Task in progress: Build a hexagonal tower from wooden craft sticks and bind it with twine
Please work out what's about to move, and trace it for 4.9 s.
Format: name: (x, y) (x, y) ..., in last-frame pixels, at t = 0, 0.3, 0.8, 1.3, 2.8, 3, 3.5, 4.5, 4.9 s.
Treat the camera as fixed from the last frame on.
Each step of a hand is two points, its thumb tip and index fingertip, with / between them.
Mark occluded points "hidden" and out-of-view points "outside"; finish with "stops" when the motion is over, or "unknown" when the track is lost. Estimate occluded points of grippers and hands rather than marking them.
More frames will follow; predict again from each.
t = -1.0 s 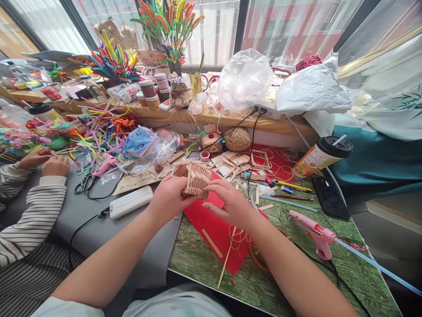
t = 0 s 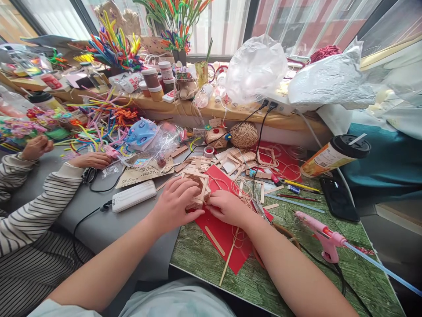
wooden craft stick tower: (195, 188) (192, 188) (192, 187) (192, 175) (204, 175) (203, 174) (202, 172) (196, 160) (209, 170)
left hand: (201, 209)/(200, 193) (189, 212)/(175, 178) (191, 206)/(186, 178) (190, 189)/(181, 170) (197, 179)/(205, 172) (195, 179)/(205, 173) (193, 177)/(205, 172) (206, 187)/(183, 161) (211, 200)/(192, 167)
right hand: (208, 207)/(209, 210) (208, 206)/(204, 208) (208, 203)/(204, 205) (217, 191)/(212, 189) (225, 190)/(220, 181) (223, 192)/(218, 184) (222, 194)/(216, 183) (216, 188)/(212, 191) (218, 191)/(212, 190)

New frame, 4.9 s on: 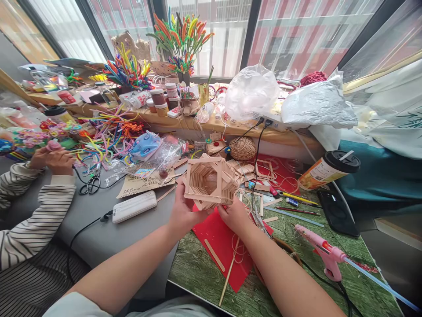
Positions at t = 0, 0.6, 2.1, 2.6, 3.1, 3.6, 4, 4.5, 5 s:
wooden craft stick tower: (210, 182) (205, 179) (226, 242) (222, 246) (217, 244) (215, 248) (213, 246) (213, 235) (211, 235)
loose length of twine: (238, 247) (240, 244) hidden (237, 197) (236, 200) (239, 236) (240, 238) (240, 248) (235, 201)
left hand: (212, 212)/(194, 179) (188, 191)/(203, 182) (200, 247)/(227, 210) (203, 254)/(226, 213) (200, 229)/(209, 204) (209, 262)/(206, 210) (206, 248)/(205, 210) (212, 225)/(207, 202) (212, 221)/(207, 202)

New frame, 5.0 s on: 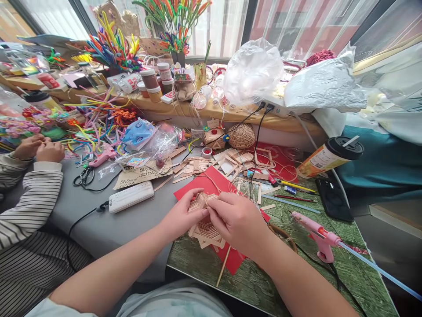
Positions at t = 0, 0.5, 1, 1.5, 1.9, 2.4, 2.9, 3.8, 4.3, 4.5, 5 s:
wooden craft stick tower: (208, 224) (208, 223) (205, 220) (202, 216) (199, 213) (196, 196) stops
loose length of twine: (232, 189) (227, 240) (226, 238) (214, 238) (212, 228) stops
thin wooden stick piece: hidden hidden hidden hidden hidden hidden hidden (194, 198) (222, 163) (225, 161) (232, 161)
left hand: (209, 210)/(204, 191) (208, 209)/(206, 190) (205, 204)/(205, 193) (195, 210)/(204, 191) (195, 233)/(201, 191) (199, 213)/(190, 177) (195, 212)/(191, 180) stops
right hand: (212, 208)/(211, 214) (211, 205)/(206, 210) (209, 205)/(199, 208) (204, 199)/(197, 200) (203, 196)/(198, 196) (197, 196)/(192, 197) (192, 220)/(186, 211) (202, 214)/(198, 209) (227, 169)/(227, 169) (228, 166)/(228, 168) (238, 173)/(237, 172)

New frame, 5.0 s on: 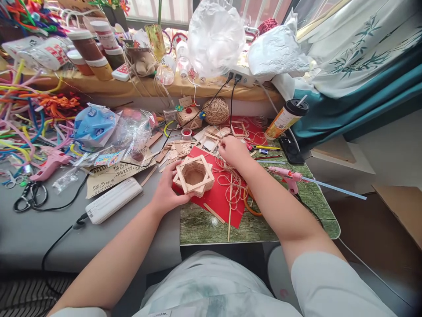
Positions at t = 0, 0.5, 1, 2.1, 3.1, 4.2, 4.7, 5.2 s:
wooden craft stick tower: (194, 175) (180, 164) (177, 163) (180, 164) (183, 164) (185, 166) stops
loose length of twine: (234, 189) (234, 189) (229, 180) (221, 181) (216, 187) stops
left hand: (193, 193)/(182, 161) (181, 178)/(161, 153) (174, 172)/(156, 153) (178, 174)/(164, 154) (182, 181)/(167, 151) (187, 187)/(164, 152) (189, 189)/(166, 154) (190, 191)/(165, 154)
right hand: (222, 146)/(220, 146) (199, 194)/(193, 180) (187, 192)/(184, 188) (191, 192)/(182, 194) (189, 194)/(186, 197) (191, 193)/(182, 191) stops

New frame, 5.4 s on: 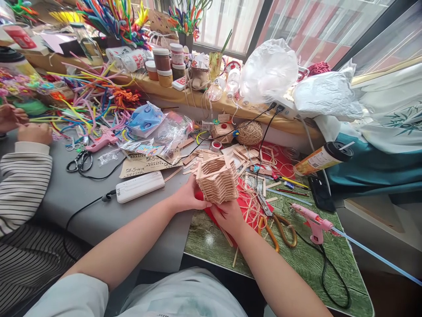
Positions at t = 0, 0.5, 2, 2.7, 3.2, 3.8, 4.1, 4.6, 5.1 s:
wooden craft stick tower: (216, 180) (216, 179) (206, 162) (211, 169) (211, 172) (211, 172) (213, 174) (216, 181) (214, 186)
loose length of twine: (251, 209) (251, 206) (254, 217) (258, 203) (257, 204) (259, 204) (261, 204) (261, 202) (256, 221)
left hand: (213, 206)/(207, 167) (212, 207)/(209, 176) (204, 183)/(209, 168) (198, 184)/(214, 173) (198, 192)/(213, 174) (198, 190)/(214, 182) (199, 195)/(216, 182) (201, 202)/(218, 185) (200, 206)/(214, 184)
right hand: (211, 204)/(202, 192) (212, 203)/(202, 190) (236, 186)/(232, 187) (220, 190)/(219, 194) (221, 190)/(220, 193) (222, 190)/(219, 192) (221, 191)/(220, 194) (224, 193)/(223, 192) (237, 188)/(236, 194)

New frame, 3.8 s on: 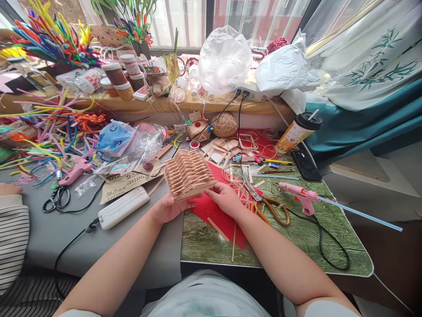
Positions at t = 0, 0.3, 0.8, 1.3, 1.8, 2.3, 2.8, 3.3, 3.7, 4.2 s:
wooden craft stick tower: (189, 175) (190, 177) (194, 183) (193, 188) (196, 190) (206, 208) (215, 211) (213, 208) (213, 205) (214, 210)
loose length of twine: (243, 194) (243, 194) (242, 192) (240, 212) (240, 216) (241, 218) (198, 175) stops
left hand: (175, 198)/(194, 184) (177, 202)/(195, 184) (179, 209)/(197, 186) (180, 213)/(194, 186) (193, 215)/(197, 194) unknown
right hand: (203, 190)/(203, 192) (202, 191)/(203, 194) (205, 192)/(205, 191) (215, 185)/(217, 190) (216, 179)/(216, 186) (218, 180)/(218, 180) (219, 180)/(220, 182) (216, 179)/(217, 180) (216, 179)/(218, 181) (219, 178)/(221, 181)

